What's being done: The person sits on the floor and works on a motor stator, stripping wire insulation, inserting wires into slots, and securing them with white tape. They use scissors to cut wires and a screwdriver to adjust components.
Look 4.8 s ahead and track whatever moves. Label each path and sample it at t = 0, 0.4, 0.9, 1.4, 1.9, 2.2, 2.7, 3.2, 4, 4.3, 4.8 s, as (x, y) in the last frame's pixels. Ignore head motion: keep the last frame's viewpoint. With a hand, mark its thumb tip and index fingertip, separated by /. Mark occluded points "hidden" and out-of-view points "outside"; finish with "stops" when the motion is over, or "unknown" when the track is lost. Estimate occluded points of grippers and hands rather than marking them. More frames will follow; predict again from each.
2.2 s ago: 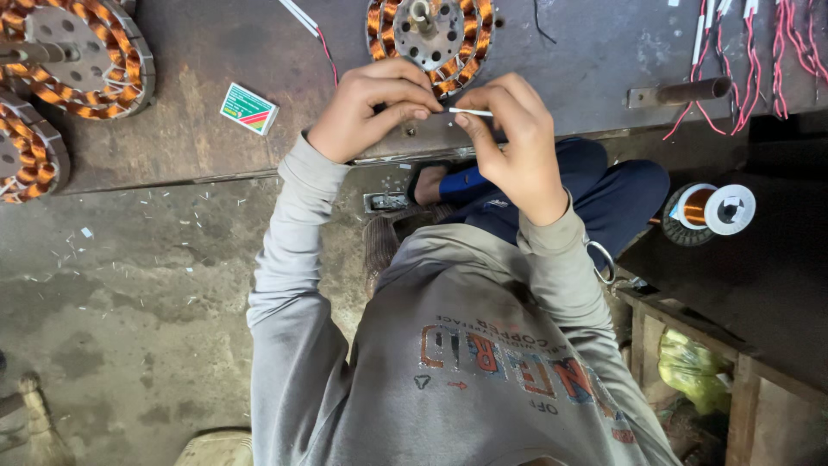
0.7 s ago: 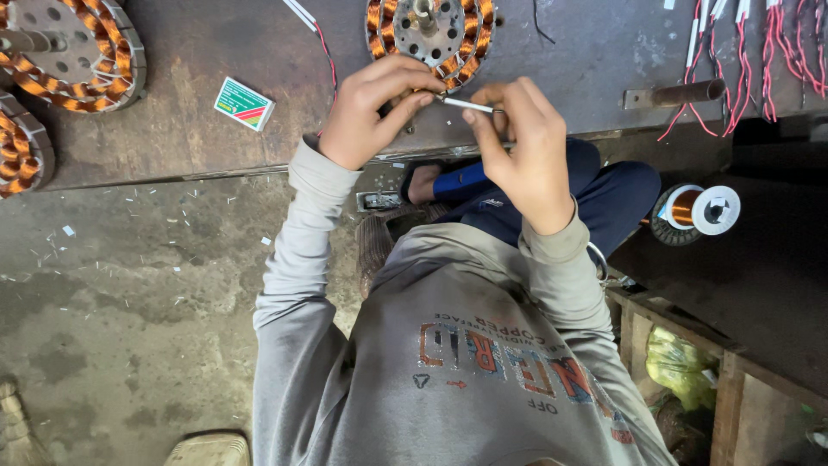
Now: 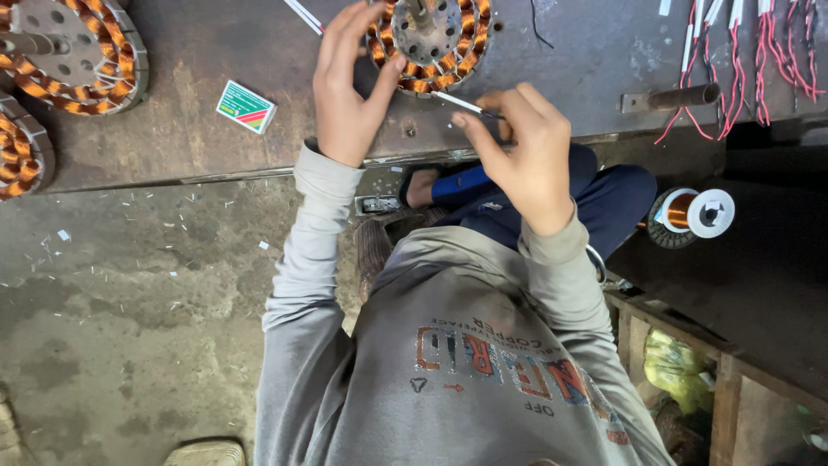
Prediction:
black lead wire with white sleeve: (459, 104) (462, 101) (490, 110) (469, 119) (469, 119) (446, 110) (452, 112) (465, 129) (461, 88) (460, 76) (483, 65)
left hand: (398, 58)/(378, 12) (418, 76)/(414, 62) (404, 95)/(407, 82) (397, 96)/(392, 96) (412, 90)/(405, 86) (416, 93)/(406, 86) (422, 88)/(422, 53) (427, 61)/(420, 53) (413, 68)/(409, 52) (415, 105)/(414, 73) (437, 97)/(424, 82)
right hand: (462, 116)/(483, 112) (462, 108)/(482, 115) (510, 145)/(527, 141) (562, 146)/(565, 135) (457, 124)/(475, 109) (451, 122)/(470, 113) (450, 99)/(471, 92) (454, 82)/(473, 85) (443, 60)/(458, 54) (470, 33)/(482, 45) (491, 27)/(486, 34)

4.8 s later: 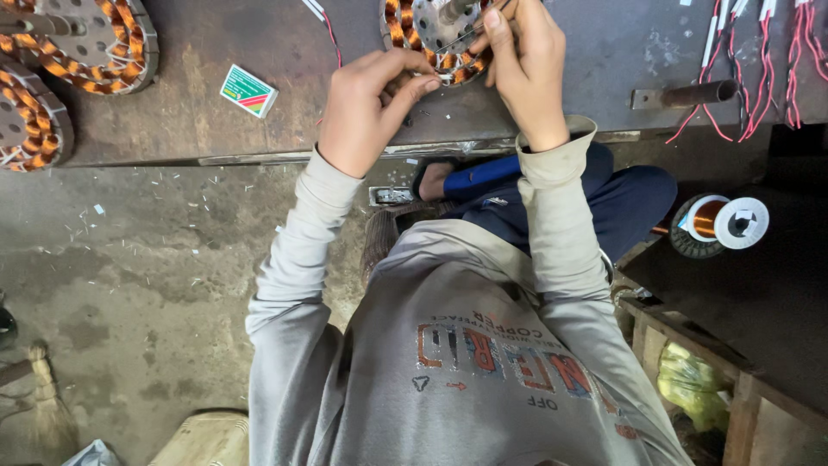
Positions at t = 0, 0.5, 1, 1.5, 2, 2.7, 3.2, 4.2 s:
black lead wire with white sleeve: (455, 44) (462, 38) (475, 33) (495, 27) (508, 20) (525, 15) (514, 25) (508, 18)
left hand: (436, 85)/(424, 70) (417, 83)/(405, 92) (416, 80)/(405, 91) (420, 73)/(409, 90) (422, 76)/(420, 81) (433, 91)/(424, 83) (424, 84)/(412, 90) (418, 59)/(398, 62)
right hand: (495, 14)/(491, 21) outside/(517, 0) (533, 0)/(516, 3) outside/(519, 2) outside outside/(523, 1) (537, 0)/(521, 5) outside

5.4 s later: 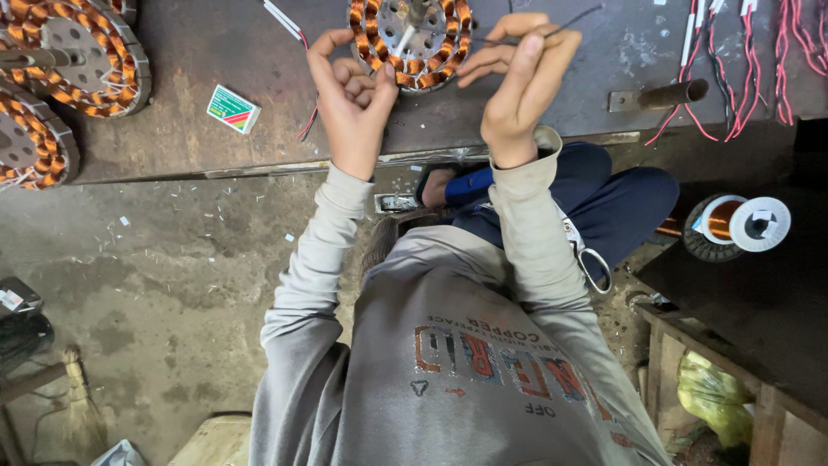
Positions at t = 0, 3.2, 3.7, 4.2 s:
copper-wound motor stator: (410, 27) (378, 78) stops
black lead wire with white sleeve: (406, 39) (384, 72) stops
black lead wire with white sleeve: (281, 21) (262, 22) (226, 65) (173, 127)
red lead wire with white sleeve: (301, 34) (282, 46) (273, 57) (261, 71)
left hand: (388, 70)/(346, 37) outside outside (22, 101)/(12, 84)
right hand: (539, 38)/(527, 34) outside unknown

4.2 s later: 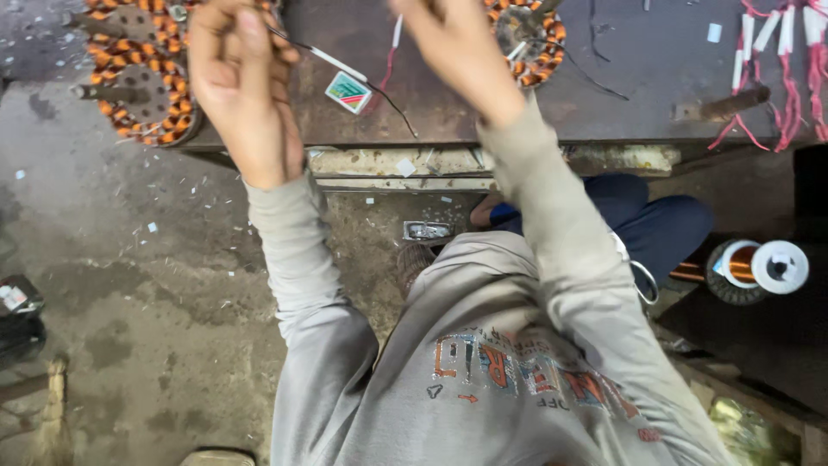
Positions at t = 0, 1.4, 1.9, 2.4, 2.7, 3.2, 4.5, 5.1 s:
copper-wound motor stator: (524, 39) (513, 32) (516, 32) (498, 28) stops
black lead wire with white sleeve: (339, 65) (558, 147) (544, 68) (511, 77) (485, 86) (488, 88) (501, 90) (492, 126)
left hand: (250, 16)/(244, 4) (506, 54)/(508, 36) (499, 55)/(502, 43) (474, 81)/(477, 71) (456, 80)/(459, 75) (464, 82)/(463, 69) (444, 75)/(446, 74) (450, 121)/(448, 117)
right hand: outside (564, 156)/(550, 157) (545, 79)/(541, 75) (517, 88)/(509, 83) (508, 97)/(504, 91) (504, 103)/(502, 95) (511, 106)/(507, 100) (469, 113)/(477, 108)

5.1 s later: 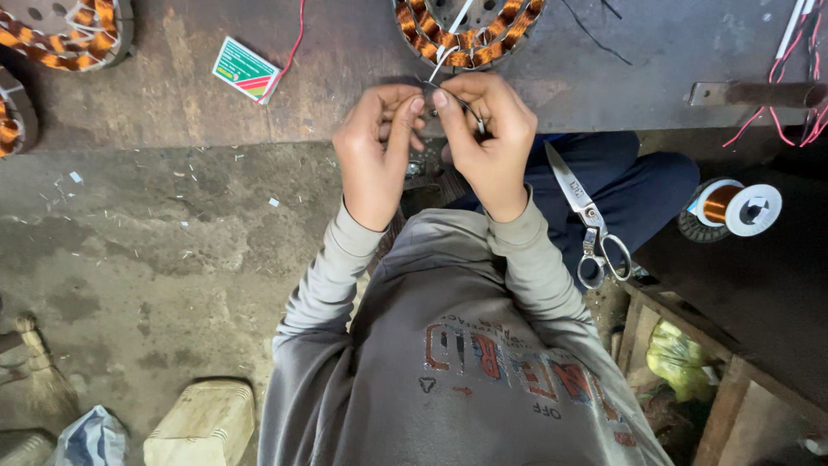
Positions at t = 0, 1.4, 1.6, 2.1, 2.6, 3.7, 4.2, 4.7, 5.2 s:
black lead wire with white sleeve: (471, 114) (448, 70) (448, 79) (459, 90) (461, 87) (466, 99) (455, 112) (448, 94) (438, 83)
left hand: (416, 106)/(413, 97) (430, 60)/(422, 46) (422, 83)/(416, 71) (428, 102)/(413, 95) (447, 88)/(441, 69) (448, 115)/(446, 98) (433, 112)/(422, 95) (434, 114)/(407, 102) (414, 84)/(416, 74)
right hand: (441, 97)/(451, 90) (454, 75)/(462, 53) (455, 86)/(460, 64) (462, 91)/(472, 71) (461, 92)/(469, 73) (468, 108)/(473, 102) (441, 111)/(448, 102) (443, 102)/(438, 88) (442, 88)/(443, 77)

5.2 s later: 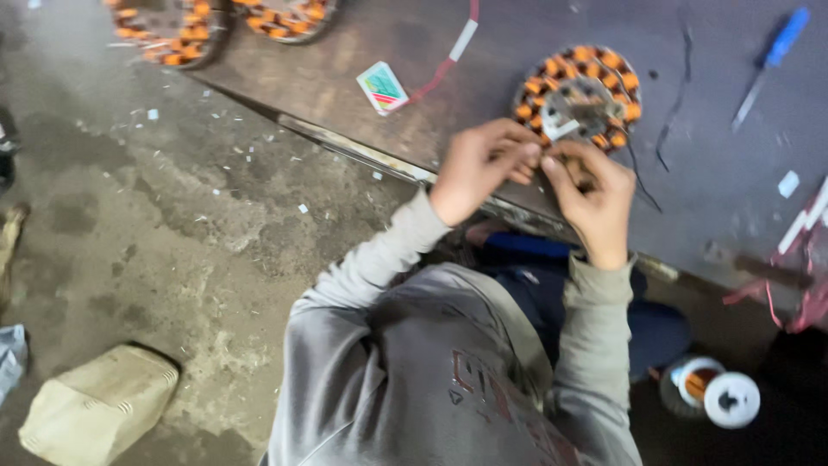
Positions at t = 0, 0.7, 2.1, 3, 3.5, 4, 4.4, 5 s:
black lead wire with white sleeve: (549, 157) (583, 149) (576, 145) (569, 149) (565, 149) (567, 144) (575, 146) (567, 138)
left hand: (532, 149)/(535, 144) (571, 138)/(573, 128) (567, 137)/(564, 131) (558, 145)/(558, 139) (554, 156)/(557, 143) (550, 140)/(555, 139) (557, 151)/(562, 139) (545, 152)/(562, 130)
right hand: (549, 162)/(554, 155) (568, 151)/(578, 138) (564, 152)/(574, 145) (573, 151)/(580, 145) (571, 151)/(578, 144) (572, 151)/(580, 145) (571, 149)/(580, 143) (566, 140)/(571, 136)

